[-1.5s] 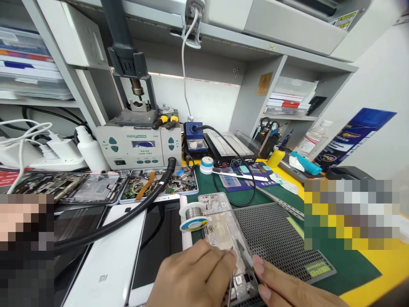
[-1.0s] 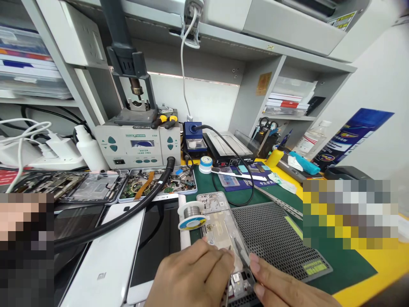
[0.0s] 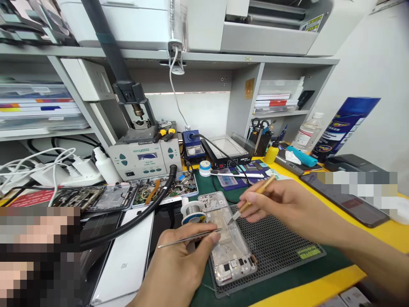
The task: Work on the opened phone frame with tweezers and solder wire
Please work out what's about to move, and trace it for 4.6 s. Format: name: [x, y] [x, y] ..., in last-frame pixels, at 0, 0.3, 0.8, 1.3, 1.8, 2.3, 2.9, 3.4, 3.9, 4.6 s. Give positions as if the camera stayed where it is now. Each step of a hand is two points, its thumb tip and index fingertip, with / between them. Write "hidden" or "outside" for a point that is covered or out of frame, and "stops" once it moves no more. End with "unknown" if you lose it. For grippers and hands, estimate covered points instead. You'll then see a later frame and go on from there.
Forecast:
metal tweezers: [189, 238] [186, 233] [166, 215] [173, 199] [199, 175] [205, 175] [220, 163] [244, 167] [249, 175] [247, 173]
gold-handled craft knife: [252, 198] [243, 185] [247, 179] [245, 178] [247, 176] [246, 176] [263, 165] [254, 178] [261, 172] [260, 173]
solder wire spool: [193, 214] [193, 214] [193, 214] [193, 214] [193, 214] [193, 214] [193, 214] [193, 214] [194, 216] [162, 212]
left hand: [216, 230]/[222, 229] [212, 229]/[219, 232] [198, 220]/[201, 234] [208, 205]/[200, 225] [226, 190]/[216, 204] [227, 196]/[216, 206] [238, 192]/[226, 195] [244, 202]/[235, 196] [195, 216]/[190, 205] [165, 214]/[161, 203]
right hand: [240, 194]/[239, 210] [226, 180]/[235, 195] [233, 175]/[232, 182] [231, 174]/[229, 176] [233, 171]/[228, 170] [235, 170]/[228, 167] [246, 166]/[242, 170] [234, 180]/[233, 183] [242, 163]/[237, 167] [241, 162]/[238, 167]

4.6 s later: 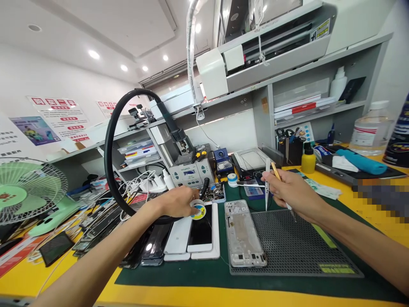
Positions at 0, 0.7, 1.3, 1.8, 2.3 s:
metal tweezers: [267, 183] [267, 204] [273, 211] [273, 207] [275, 206]
gold-handled craft knife: [281, 183] [270, 190] stops
right hand: [259, 173]/[258, 178] [253, 194]/[256, 198] [256, 201]/[260, 202] [256, 197]/[259, 198] [258, 196]/[261, 198]

